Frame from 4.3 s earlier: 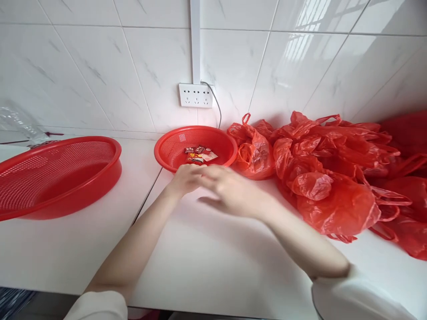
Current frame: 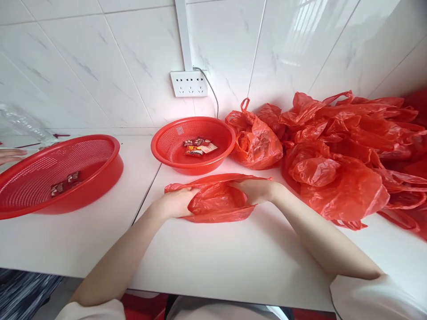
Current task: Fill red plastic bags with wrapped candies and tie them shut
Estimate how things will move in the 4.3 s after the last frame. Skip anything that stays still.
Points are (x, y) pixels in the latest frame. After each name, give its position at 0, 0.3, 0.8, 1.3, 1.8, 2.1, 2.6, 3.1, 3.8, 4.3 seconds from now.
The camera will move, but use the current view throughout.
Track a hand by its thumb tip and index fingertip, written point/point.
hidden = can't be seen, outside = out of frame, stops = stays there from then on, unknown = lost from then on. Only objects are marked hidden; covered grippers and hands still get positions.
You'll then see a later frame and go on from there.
red plastic colander basket: (193, 145) (193, 145) (193, 145) (190, 143) (190, 140) (198, 137) stops
red plastic bag: (215, 199) (214, 209) (209, 198) (205, 209) (203, 213) stops
red candy with round logo: hidden hidden hidden hidden (206, 150) (202, 169) (194, 173) (202, 174) (199, 190) (208, 211)
left hand: (198, 212)/(202, 197) (206, 205)/(215, 194) (202, 211)/(204, 185) (186, 169)/(198, 171) (191, 182)/(197, 178) (192, 185)/(200, 182) stops
right hand: (240, 200)/(231, 192) (224, 188)/(222, 191) (226, 207)/(217, 178) (219, 206)/(219, 189) (210, 161)/(212, 159) (208, 176)/(209, 163) (198, 183)/(197, 182) (201, 172)/(199, 168) (206, 190)/(203, 190) (203, 178)/(196, 166)

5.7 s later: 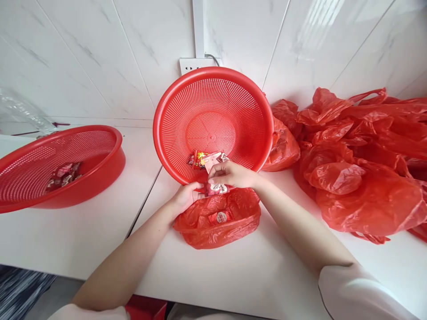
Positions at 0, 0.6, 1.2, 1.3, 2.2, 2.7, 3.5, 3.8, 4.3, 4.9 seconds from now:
dark red candy with heart print: (218, 188) (211, 214) stops
dark red wrapped candy: hidden (217, 160) (220, 165) (220, 164) (233, 207) stops
pink card packet with yellow flower clip: (211, 162) (213, 167) (208, 171) (208, 171) (208, 182) (215, 166) (216, 156) (212, 155) (209, 151) (209, 151)
left hand: (204, 186)/(211, 186) (205, 187)/(216, 188) (205, 187)/(215, 184) (205, 187)/(215, 184) (202, 186)/(211, 180) (202, 186)/(213, 187) (203, 187)/(214, 187) (203, 186)/(213, 186) (203, 186)/(213, 183) (204, 185)/(212, 177)
right hand: (211, 184)/(210, 185) (218, 174)/(214, 158) (225, 168)/(216, 163) (225, 168)/(217, 163) (215, 198)/(204, 178) (220, 168)/(215, 167) (222, 157)/(216, 157) (223, 160)/(215, 153) (220, 156)/(213, 150) (220, 161)/(218, 160)

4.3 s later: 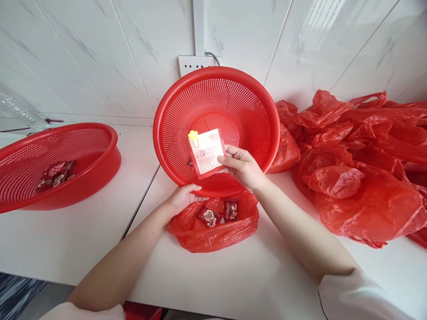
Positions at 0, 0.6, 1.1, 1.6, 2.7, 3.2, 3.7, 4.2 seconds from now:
pink card packet with yellow flower clip: (208, 152) (208, 153) (206, 154) (205, 156) (215, 149) (208, 159) (204, 164) (215, 210)
left hand: (201, 188)/(211, 184) (202, 187)/(210, 179) (203, 187)/(210, 179) (203, 187)/(210, 179) (202, 188)/(210, 181) (202, 186)/(210, 180) (202, 184)/(209, 178) (204, 189)/(214, 195)
right hand: (219, 158)/(213, 151) (220, 164)/(218, 163) (219, 165)/(214, 162) (217, 161)/(209, 157) (215, 160)/(212, 157) (213, 161)/(206, 159) (207, 173)/(204, 167) (215, 178)/(208, 178)

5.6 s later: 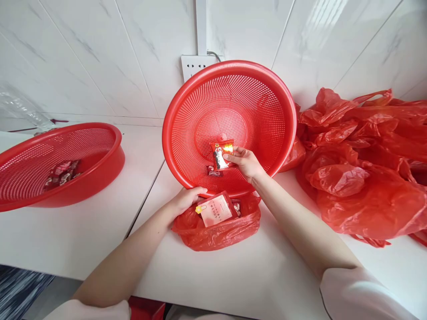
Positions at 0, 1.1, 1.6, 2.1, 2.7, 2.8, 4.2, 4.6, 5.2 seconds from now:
red plastic colander basket: (60, 166) (60, 166) (60, 166) (60, 166) (38, 171) (39, 170) hidden hidden (203, 140)
red plastic colander basket: (228, 130) (215, 98) (182, 112) (181, 100) (233, 39) (235, 39) (59, 205) (60, 179) (32, 174)
red and gold wrapped candy: (223, 154) (215, 214) stops
dark red wrapped candy: (213, 171) (213, 168) (205, 186) (195, 221) stops
left hand: (208, 190)/(214, 195) (199, 179)/(199, 167) (182, 168)/(183, 164) (176, 165)/(175, 164) (101, 177)/(96, 170) (99, 177)/(96, 170) unknown
right hand: (224, 156)/(225, 149) (214, 173)/(207, 168) (207, 192)/(201, 189) (223, 162)/(223, 143) (256, 137)/(268, 126) (257, 137)/(269, 125) (136, 203)/(141, 187) (113, 190)/(121, 156) (198, 213)/(182, 212)

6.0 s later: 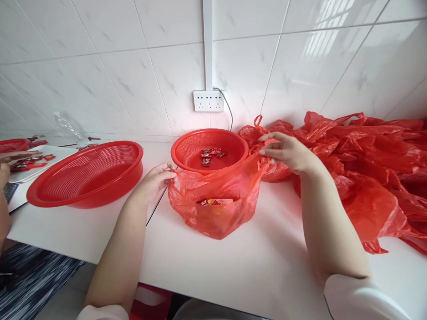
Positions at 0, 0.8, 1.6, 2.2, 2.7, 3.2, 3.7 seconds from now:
red plastic bag: (215, 200) (215, 187) (214, 200) (208, 191) (221, 187) (216, 186) (219, 178)
right hand: (261, 152)/(261, 142) (269, 170)/(263, 156) (229, 172)/(218, 168) (236, 159)/(230, 155) (236, 146)/(225, 144) (233, 148)/(231, 147) (271, 118)/(248, 134)

